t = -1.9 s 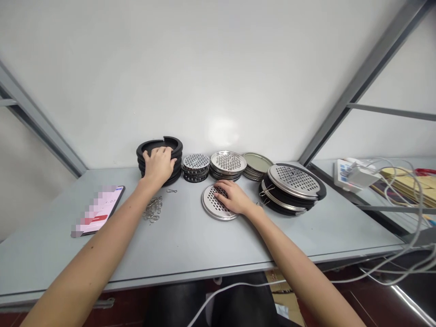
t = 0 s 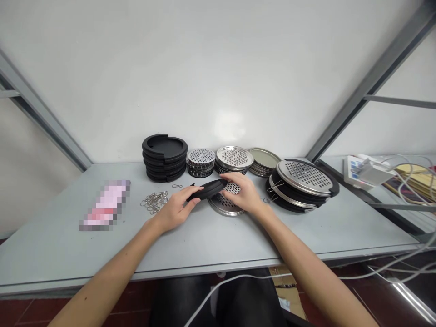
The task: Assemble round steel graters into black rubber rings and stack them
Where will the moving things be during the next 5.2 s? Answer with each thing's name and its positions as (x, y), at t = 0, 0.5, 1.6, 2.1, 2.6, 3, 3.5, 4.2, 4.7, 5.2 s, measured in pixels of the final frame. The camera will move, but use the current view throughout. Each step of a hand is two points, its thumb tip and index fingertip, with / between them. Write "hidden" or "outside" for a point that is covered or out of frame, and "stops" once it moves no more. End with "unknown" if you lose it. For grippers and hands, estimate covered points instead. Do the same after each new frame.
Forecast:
black rubber ring holder: (208, 189) (198, 184) (207, 204) (203, 206) (204, 204) (204, 205) (204, 206) stops
round perforated steel grater: (228, 197) (226, 197) (230, 186) (220, 192) (220, 192) (221, 191) (217, 192) (216, 191) (217, 194) (215, 196)
left hand: (198, 199)/(204, 189) (185, 192)/(193, 182) (200, 221)/(206, 217) (201, 215)/(205, 189) (201, 205)/(203, 186) (201, 206)/(205, 190) (201, 209)/(204, 191) (201, 212)/(204, 194) (202, 213)/(205, 194) (201, 219)/(203, 194)
right hand: (221, 190)/(219, 176) (219, 219)/(215, 184) (233, 194)/(225, 180) (220, 208)/(209, 200) (223, 189)/(219, 186) (233, 182)/(233, 182) (226, 185)/(224, 180) (227, 182)/(224, 179) (226, 184)/(223, 179) (230, 181)/(227, 180)

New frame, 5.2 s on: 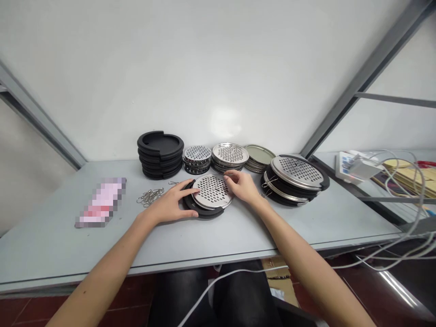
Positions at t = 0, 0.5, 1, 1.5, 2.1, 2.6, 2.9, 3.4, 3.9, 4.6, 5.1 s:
round perforated steel grater: (212, 192) (211, 193) (210, 194) (209, 195) stops
left hand: (198, 215)/(199, 190) (195, 212)/(196, 184) (194, 216)/(198, 189) (194, 219)/(197, 189) (196, 222)/(198, 182) (194, 219)/(195, 179) (194, 218)/(195, 179) (194, 218)/(196, 180) (196, 218)/(194, 180) (196, 219)/(198, 182) (195, 220)/(197, 188)
right hand: (226, 177)/(223, 176) (223, 181)/(219, 177) (222, 182)/(220, 177) (223, 218)/(212, 181) (219, 222)/(208, 181) (221, 217)/(213, 178) stops

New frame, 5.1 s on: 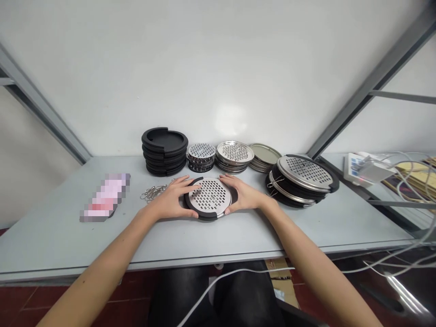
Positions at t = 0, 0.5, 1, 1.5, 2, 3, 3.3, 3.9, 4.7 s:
black rubber ring holder: (207, 201) (206, 201) (206, 201) (207, 200) (206, 200) (207, 192) (207, 191) (208, 194) (207, 196)
round perforated steel grater: (210, 196) (208, 196) (209, 196) (209, 196) (209, 196) (208, 186) (208, 184) (209, 189) (208, 191)
left hand: (198, 218)/(200, 186) (197, 217)/(201, 188) (198, 217)/(201, 185) (199, 216)/(200, 179) (198, 218)/(201, 182) (200, 202)/(199, 181) (199, 200)/(198, 180) (200, 210)/(198, 175) (201, 212)/(200, 179)
right hand: (226, 216)/(217, 178) (221, 224)/(211, 178) (221, 222)/(212, 179) (221, 222)/(210, 183) (221, 222)/(210, 183) (217, 205)/(212, 180) (218, 202)/(214, 176) (221, 212)/(215, 177) (219, 213)/(214, 178)

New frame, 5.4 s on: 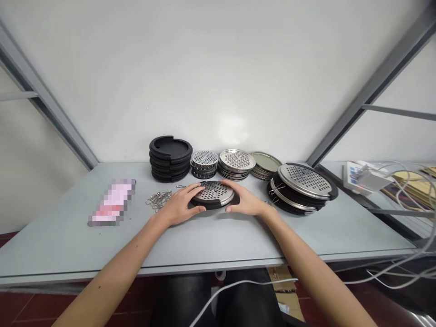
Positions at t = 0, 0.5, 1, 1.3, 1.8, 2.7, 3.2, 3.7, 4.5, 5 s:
black rubber ring holder: (213, 197) (212, 196) (214, 192) (214, 191) (215, 196) (215, 195) (215, 200) (219, 197) (222, 185) (220, 188)
round perforated steel grater: (214, 193) (214, 191) (216, 187) (216, 186) (215, 190) (216, 189) (215, 193) (218, 190) (222, 180) hidden
left hand: (206, 207)/(206, 188) (204, 208)/(204, 187) (197, 196)/(201, 188) (197, 195)/(201, 187) (202, 201)/(204, 190) (201, 202)/(203, 191) (210, 214)/(207, 198) (204, 202)/(207, 192) (190, 187)/(194, 181) (199, 195)/(199, 188)
right hand: (225, 214)/(220, 181) (224, 198)/(220, 186) (226, 195)/(224, 184) (226, 198)/(225, 182) (224, 208)/(221, 189) (225, 206)/(222, 192) (221, 210)/(211, 200) (221, 209)/(218, 195) (230, 191)/(225, 179) (242, 182)/(228, 176)

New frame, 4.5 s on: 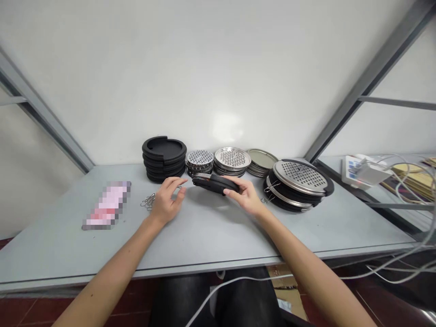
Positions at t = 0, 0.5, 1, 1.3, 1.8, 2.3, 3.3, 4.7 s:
black rubber ring holder: (215, 184) (211, 188) (202, 207) (205, 210) (210, 206) (208, 198) (211, 199) (211, 199)
left hand: (183, 187)/(187, 181) (193, 195)/(193, 188) (188, 186)/(192, 189) (192, 188)/(194, 191) (205, 233)/(211, 202) (196, 212)/(193, 187) (166, 194)/(166, 190) (167, 191)/(171, 187)
right hand: (224, 190)/(219, 178) (235, 181)/(222, 175) (224, 183)/(219, 181) (216, 195)/(211, 191) (220, 191)/(220, 196) (220, 194)/(215, 187) (225, 187)/(222, 189) (224, 189)/(221, 189)

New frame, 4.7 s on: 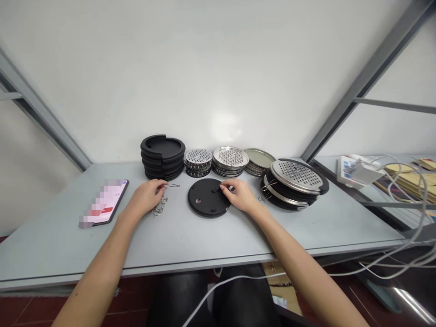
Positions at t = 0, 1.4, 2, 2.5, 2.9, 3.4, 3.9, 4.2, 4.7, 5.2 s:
small metal wire clip: (166, 185) (172, 190) (214, 184) (219, 182) (223, 181) (227, 178) (231, 181) (230, 180) (228, 179) (218, 187)
left hand: (165, 189)/(169, 186) (174, 187)/(173, 186) (213, 184)/(211, 185) (212, 194)/(213, 182) (218, 209)/(216, 189) (211, 210)/(214, 191) (212, 211)/(214, 191) (212, 211)/(214, 191) (213, 209)/(214, 191) (212, 190)/(214, 189)
right hand: (223, 187)/(219, 188) (222, 188)/(219, 187) (214, 192)/(210, 183) (221, 182)/(216, 183) (223, 180)/(219, 177) (227, 177)/(225, 174) (233, 176)/(228, 175) (230, 175)/(226, 177) (229, 175)/(227, 174) (221, 185)/(221, 183)

